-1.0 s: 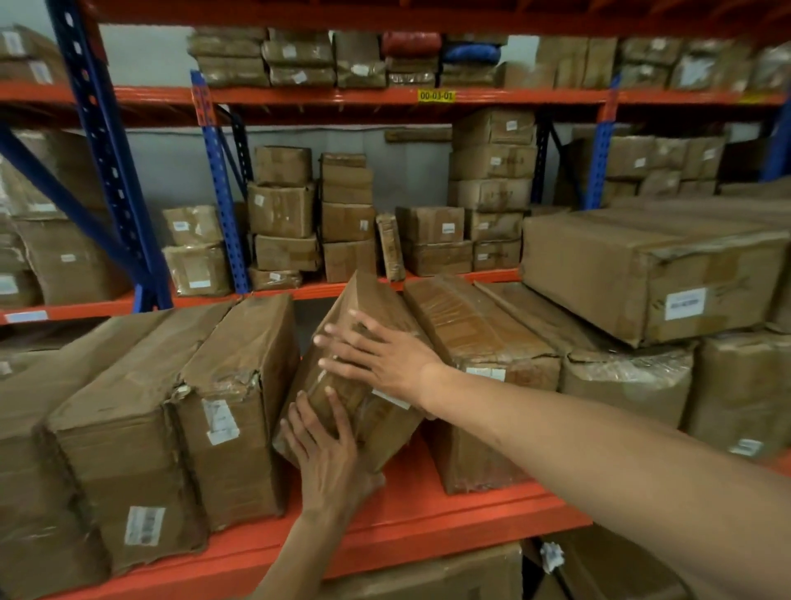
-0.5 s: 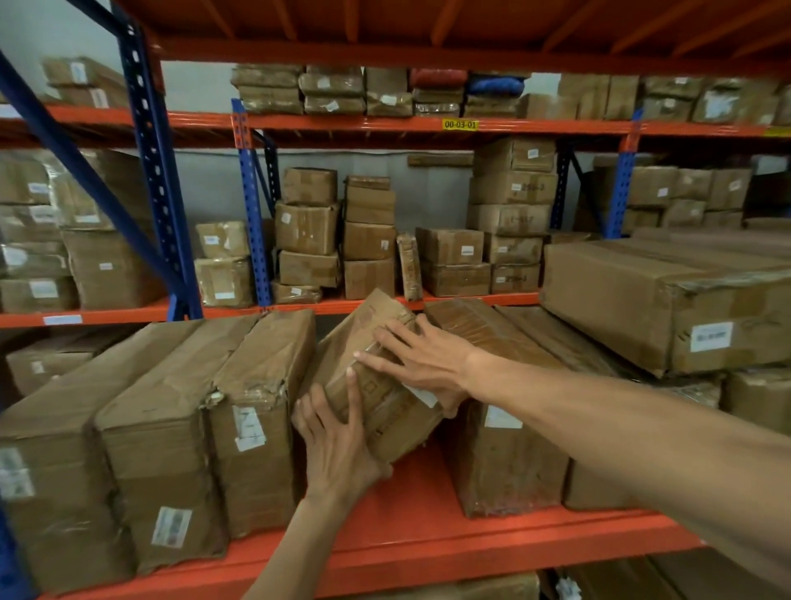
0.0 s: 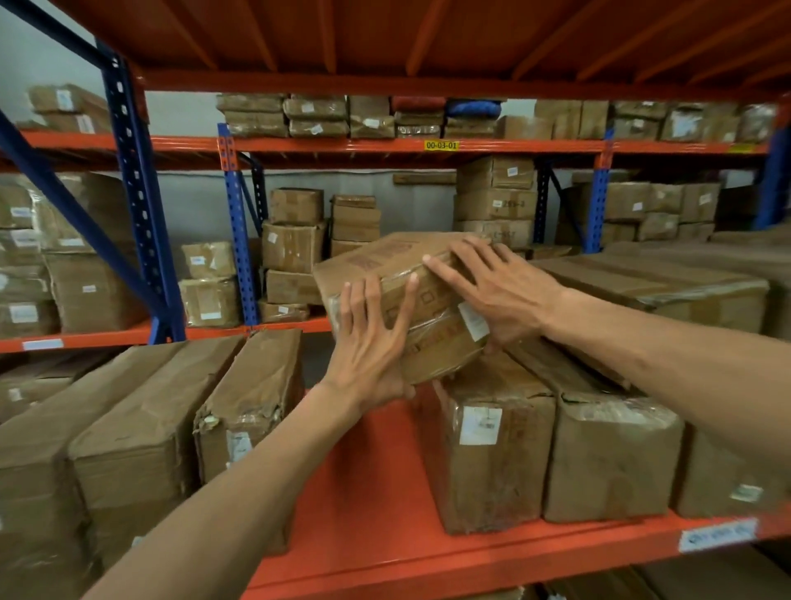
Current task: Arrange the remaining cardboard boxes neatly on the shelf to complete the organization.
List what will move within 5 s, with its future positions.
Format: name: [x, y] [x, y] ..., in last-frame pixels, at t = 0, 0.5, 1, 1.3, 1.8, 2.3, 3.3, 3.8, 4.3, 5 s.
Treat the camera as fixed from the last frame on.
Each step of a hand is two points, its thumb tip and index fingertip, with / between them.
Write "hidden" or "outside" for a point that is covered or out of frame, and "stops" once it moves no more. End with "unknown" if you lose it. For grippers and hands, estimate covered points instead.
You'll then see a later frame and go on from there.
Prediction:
long cardboard box with red print: [414, 303] [506, 325] [523, 323] [517, 320] stops
cardboard box with torn corner: [253, 427] [253, 427] [253, 427] [253, 427] [256, 428] [287, 429] [367, 453] [329, 538] stops
cardboard box with barcode label: [148, 439] [148, 439] [148, 439] [148, 439] [148, 439] [148, 439] [148, 439] [160, 453] [147, 443] [194, 400]
left hand: [415, 399]/[408, 278] [534, 412]/[565, 300] [522, 402]/[523, 308] [412, 421]/[342, 352] [295, 474]/[197, 483] [306, 530]/[264, 452] [340, 578]/[353, 481] [226, 493]/[108, 514] [192, 535]/[110, 528] [242, 483]/[182, 414]
right hand: [488, 359]/[431, 252] [592, 404]/[591, 289] [577, 397]/[580, 287] [479, 392]/[462, 308] [277, 436]/[214, 402] [304, 439]/[282, 414] [415, 554]/[403, 467] [299, 487]/[280, 431] unknown

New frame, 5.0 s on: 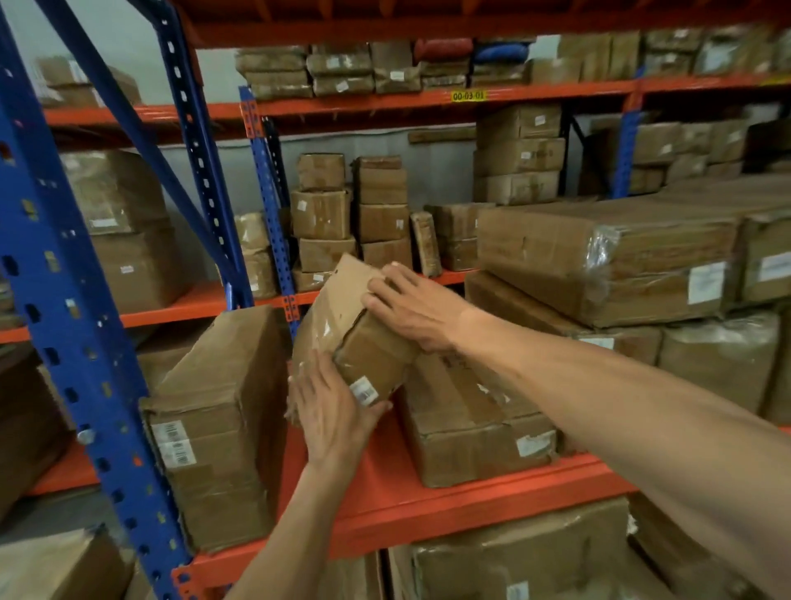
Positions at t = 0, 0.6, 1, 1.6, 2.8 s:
cardboard box with barcode label: [352, 340] [471, 348] [479, 345] [468, 366] [468, 366]
cardboard box with double label: [222, 421] [222, 421] [222, 421] [210, 416] [440, 275]
left hand: [391, 414]/[327, 358] [474, 432]/[473, 357] [494, 399]/[448, 332] [267, 460]/[160, 471] [437, 348]/[411, 264]
right hand: [418, 324]/[370, 292] [560, 432]/[553, 359] [515, 392]/[535, 340] [249, 425]/[159, 393] [511, 331]/[508, 244]

